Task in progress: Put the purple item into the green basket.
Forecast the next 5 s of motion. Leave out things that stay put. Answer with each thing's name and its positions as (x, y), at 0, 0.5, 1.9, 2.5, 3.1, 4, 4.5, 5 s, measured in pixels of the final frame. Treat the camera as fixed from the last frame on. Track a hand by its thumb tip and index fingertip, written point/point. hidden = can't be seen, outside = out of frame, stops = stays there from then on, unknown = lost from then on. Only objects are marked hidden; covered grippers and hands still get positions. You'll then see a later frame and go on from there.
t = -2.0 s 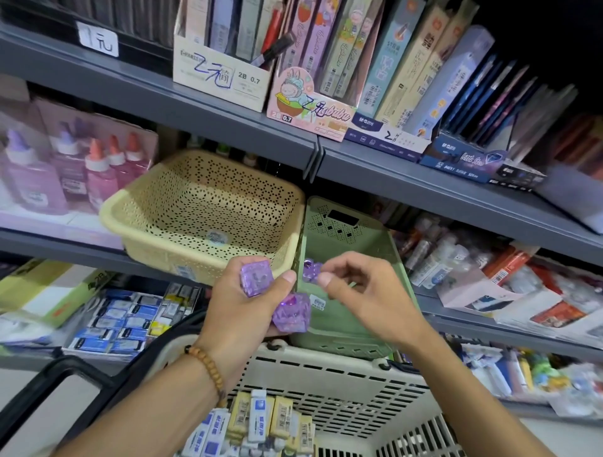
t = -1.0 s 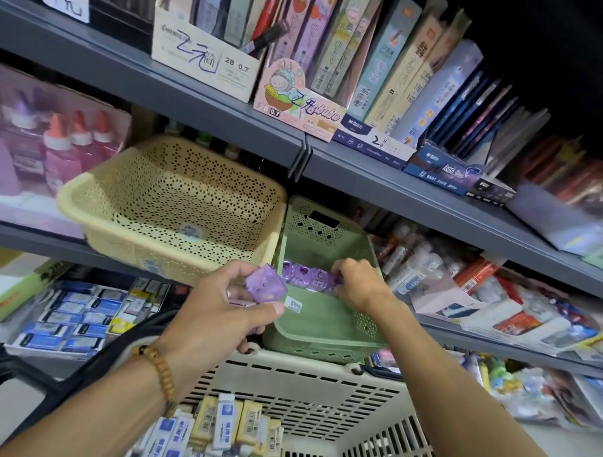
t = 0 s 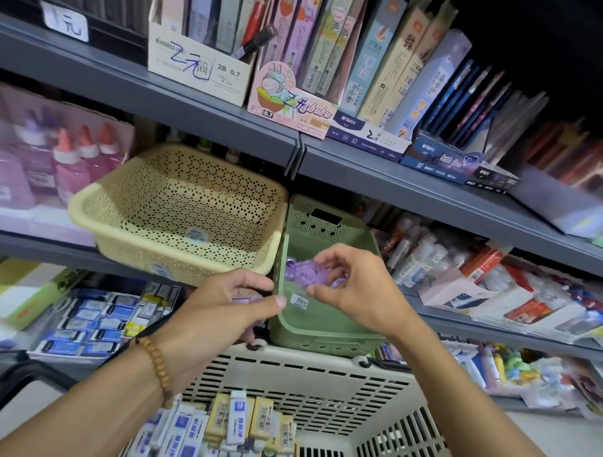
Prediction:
purple pencil sharpener: (309, 274) (292, 284) (289, 290) stops
purple pencil sharpener: (245, 302) (263, 302) (311, 286) (306, 288) stops
left hand: (284, 305)/(278, 287) (276, 326)/(274, 295) (266, 301)/(270, 299) outside outside outside outside outside
right hand: (302, 289)/(310, 266) (287, 297)/(288, 279) (306, 293)/(309, 280) outside outside outside outside outside

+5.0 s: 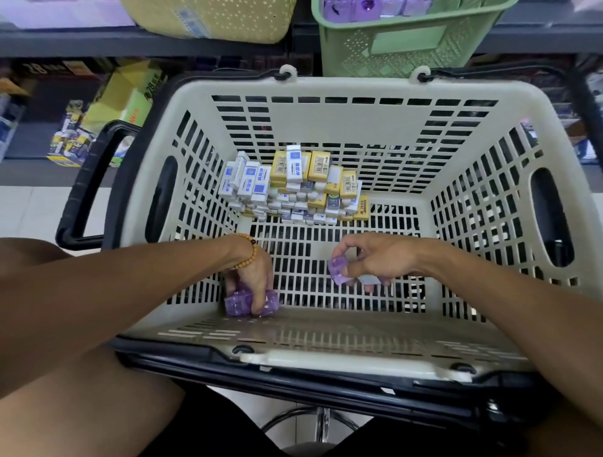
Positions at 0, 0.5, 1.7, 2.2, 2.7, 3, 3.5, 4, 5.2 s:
bunch of purple sharpeners: (252, 302) (286, 231) outside outside outside outside outside outside outside
purple pencil sharpener: (345, 270) (336, 186) outside outside outside hidden hidden hidden hidden
left hand: (252, 313)/(265, 300) (303, 244)/(310, 223) (327, 7)/outside outside outside (311, 20)/outside outside outside outside
right hand: (341, 271)/(334, 263) (346, 198)/(342, 183) outside (433, 8)/outside outside (283, 4)/outside (364, 35)/(359, 1) (344, 40)/(340, 17) (379, 49)/(372, 21)

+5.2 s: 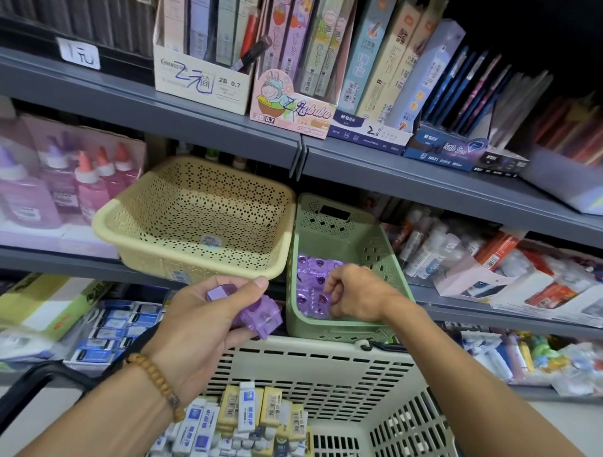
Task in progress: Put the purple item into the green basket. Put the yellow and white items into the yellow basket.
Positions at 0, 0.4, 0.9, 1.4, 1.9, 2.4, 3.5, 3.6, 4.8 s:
green plastic basket: (344, 269) (344, 269) (344, 269) (344, 269) (344, 269) (344, 269) (355, 253) (358, 253) (348, 249)
bunch of purple sharpeners: (250, 309) (245, 299) (263, 308) (280, 301) (302, 313) (366, 296) hidden hidden hidden
left hand: (265, 285)/(258, 287) (266, 276)/(258, 278) (289, 293)/(285, 296) (296, 322)/(292, 288) (312, 334)/(317, 299) (311, 334)/(314, 324) (337, 287)/(343, 285) (339, 300)/(333, 288) (201, 397)/(150, 368)
right hand: (330, 316)/(326, 298) (258, 333)/(257, 288) (345, 293)/(344, 271) (338, 317)/(339, 296) (301, 314)/(296, 304) (369, 303)/(367, 291) (401, 265)/(389, 275) (401, 266)/(395, 267) (214, 389)/(207, 423)

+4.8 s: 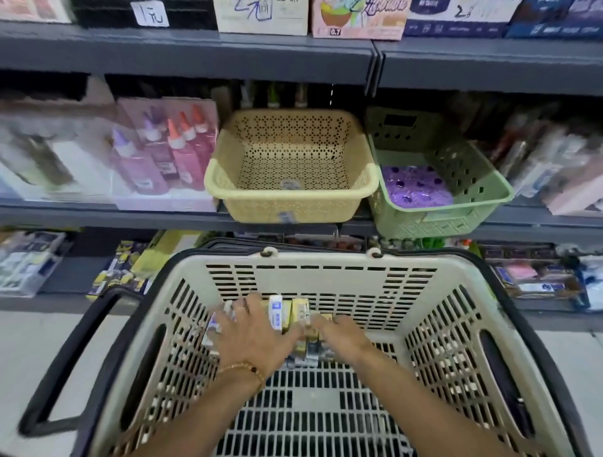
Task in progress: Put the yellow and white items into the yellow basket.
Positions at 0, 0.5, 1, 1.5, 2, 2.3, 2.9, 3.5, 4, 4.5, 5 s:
handful of white and yellow erasers: (253, 325) (274, 332) (274, 337) (292, 328) (259, 295) (219, 247) (192, 224) (151, 213) (162, 219) (159, 214) (160, 213)
handful of yellow, white and green erasers: (316, 335) (315, 329) (319, 336) (341, 330) (333, 305) (300, 207) (269, 169) (257, 178) (251, 193) (276, 197) (282, 199)
left hand: (304, 319)/(259, 298) (328, 343)/(298, 305) (307, 352)/(301, 311) (292, 341)/(300, 309) (281, 311)/(269, 270) (244, 254)/(234, 207) (221, 215)/(216, 205) (175, 196)/(173, 190) (190, 202)/(188, 193) (189, 198)/(185, 190) (190, 197)/(185, 189)
right hand: (313, 313)/(312, 339) (321, 299)/(318, 320) (314, 318)/(321, 318) (331, 311)/(323, 319) (318, 295)/(314, 282) (285, 214)/(289, 191) (258, 179)/(270, 163) (254, 181)/(255, 172) (259, 214)/(266, 201) (277, 195)/(292, 194) (299, 198)/(299, 189)

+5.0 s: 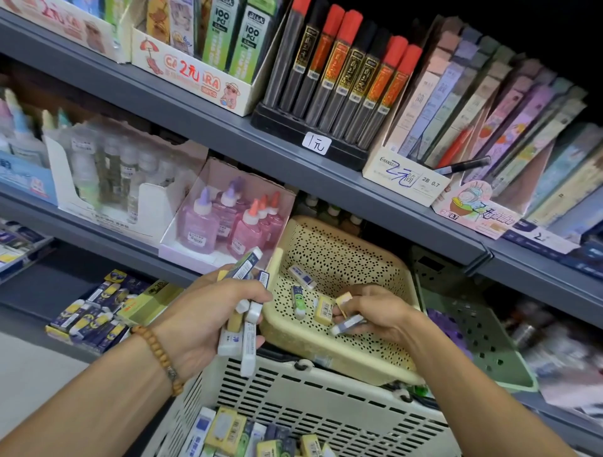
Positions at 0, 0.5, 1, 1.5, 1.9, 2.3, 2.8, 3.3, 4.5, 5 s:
handful of yellow, white and green erasers: (336, 314) (327, 309) (328, 303) (322, 305) (321, 303) (308, 310) (301, 308) (295, 304) (289, 303) (289, 302)
green and white eraser: hidden hidden hidden hidden hidden hidden hidden hidden (237, 272) (256, 278)
left hand: (274, 298)/(269, 286) (272, 296)/(268, 282) (273, 298)/(269, 282) (272, 299)/(269, 284) (272, 300)/(268, 285) (271, 298)/(270, 285) (271, 298)/(269, 288) (275, 302)/(273, 289) (268, 303)/(267, 292) (280, 312)/(278, 276)
right hand: (339, 309)/(341, 300) (330, 297)/(342, 307) (328, 294)/(329, 282) (312, 296)/(310, 287) (315, 319)/(323, 302) (300, 332)/(300, 321) (293, 302)/(291, 280) (299, 273)/(295, 269) (297, 310)/(298, 320) (254, 267)/(255, 273)

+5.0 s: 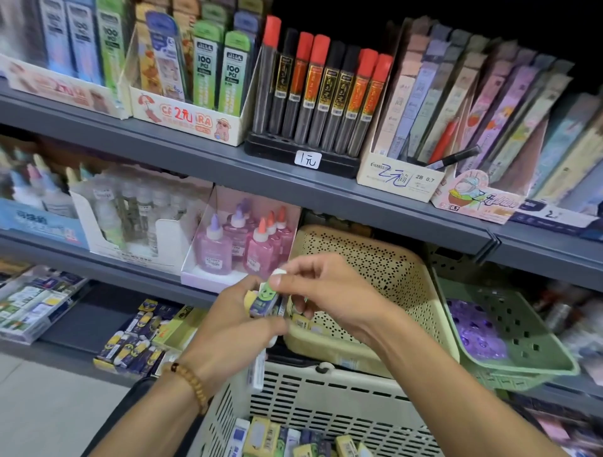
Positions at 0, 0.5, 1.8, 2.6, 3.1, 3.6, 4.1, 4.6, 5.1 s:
handful of white and yellow erasers: (259, 320) (262, 322) (253, 305) (254, 310) (261, 312) (259, 322) (249, 293) (242, 291) (258, 296)
green and white eraser: (267, 295) (337, 303) (328, 308) stops
white eraser with blue label: hidden (263, 289) (246, 279) (335, 277) (316, 276) stops
white eraser with blue label: hidden (271, 355) (274, 325) (262, 284) (283, 296) (322, 273) stops
white eraser with blue label: hidden (253, 348) (255, 333) (254, 340) (256, 349) (265, 343) (271, 310) (269, 302) (355, 277)
left hand: (294, 324)/(289, 290) (294, 308)/(289, 294) (276, 286)/(265, 273) (282, 272)/(279, 284) (290, 290)/(290, 288) (285, 298)/(285, 284) (273, 297)/(262, 260) (267, 281)/(251, 251) (283, 289)/(283, 264)
right hand: (264, 285)/(267, 290) (345, 308)/(348, 308) (334, 299)/(334, 300) (339, 274)/(345, 267) (327, 261)/(321, 262) (323, 267)/(321, 263) (338, 267)/(332, 269) (267, 319)/(277, 309) (361, 264)/(357, 261)

